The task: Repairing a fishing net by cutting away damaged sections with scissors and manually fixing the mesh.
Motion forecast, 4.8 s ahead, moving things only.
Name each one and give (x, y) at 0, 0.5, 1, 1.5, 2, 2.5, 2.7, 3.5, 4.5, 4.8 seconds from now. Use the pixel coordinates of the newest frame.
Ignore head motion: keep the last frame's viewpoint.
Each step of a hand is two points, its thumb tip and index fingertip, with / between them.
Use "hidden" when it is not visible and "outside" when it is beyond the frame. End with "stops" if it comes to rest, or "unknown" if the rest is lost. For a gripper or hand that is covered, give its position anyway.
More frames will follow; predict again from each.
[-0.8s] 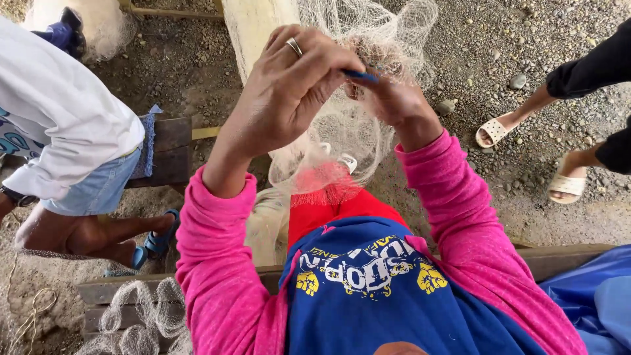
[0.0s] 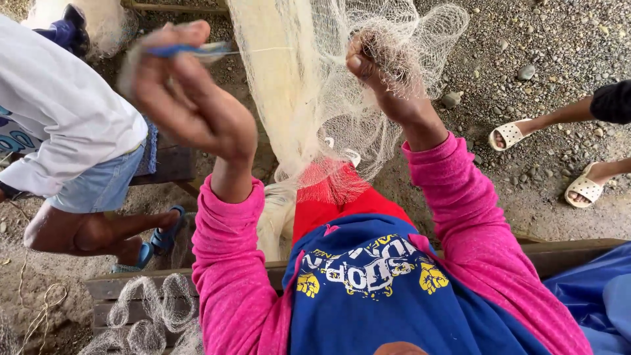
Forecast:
blue netting needle: (185, 49) (280, 46) (301, 57) (335, 164) (320, 162) (319, 122) (318, 101) (329, 82) (330, 68) (337, 71)
left hand: (191, 68)/(180, 43) (309, 36)/(321, 47) (337, 72)/(355, 79) (387, 196)/(387, 203) (372, 188)/(371, 192) (330, 138)/(342, 124) (329, 102)/(331, 87) (340, 89)/(345, 78) (364, 56)/(360, 52) (331, 85)/(321, 52)
right hand: (349, 56)/(351, 64) (342, 63)/(346, 66) (348, 73)/(347, 72) (351, 71)/(360, 79) (365, 91)/(373, 98) (374, 91)/(374, 110) (367, 88)/(370, 108) (359, 82)/(354, 95) (350, 75)/(336, 64) (346, 71)/(339, 70)

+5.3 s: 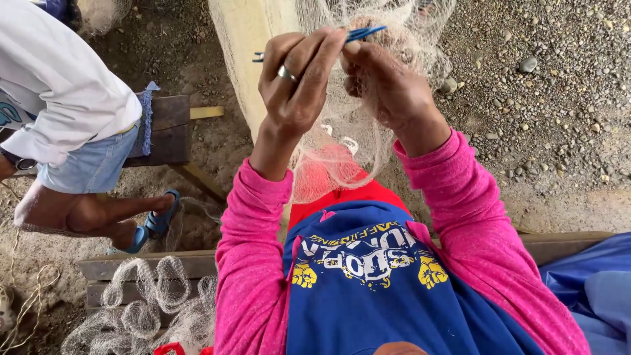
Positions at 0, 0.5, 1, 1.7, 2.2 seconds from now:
blue netting needle: (335, 40) (363, 31) (363, 36) (320, 99) (333, 157)
white fine-mesh fishing net: (365, 59) (380, 58) (360, 77) (369, 67) (364, 69)
left hand: (341, 41)/(336, 34) (371, 28)/(371, 24) (343, 27)/(363, 23) (349, 102)/(365, 104) (376, 190)/(374, 197)
right hand: (354, 46)/(351, 54) (357, 47)/(345, 26) (360, 50)/(357, 57) (360, 64)/(353, 71) (360, 66)/(370, 84)

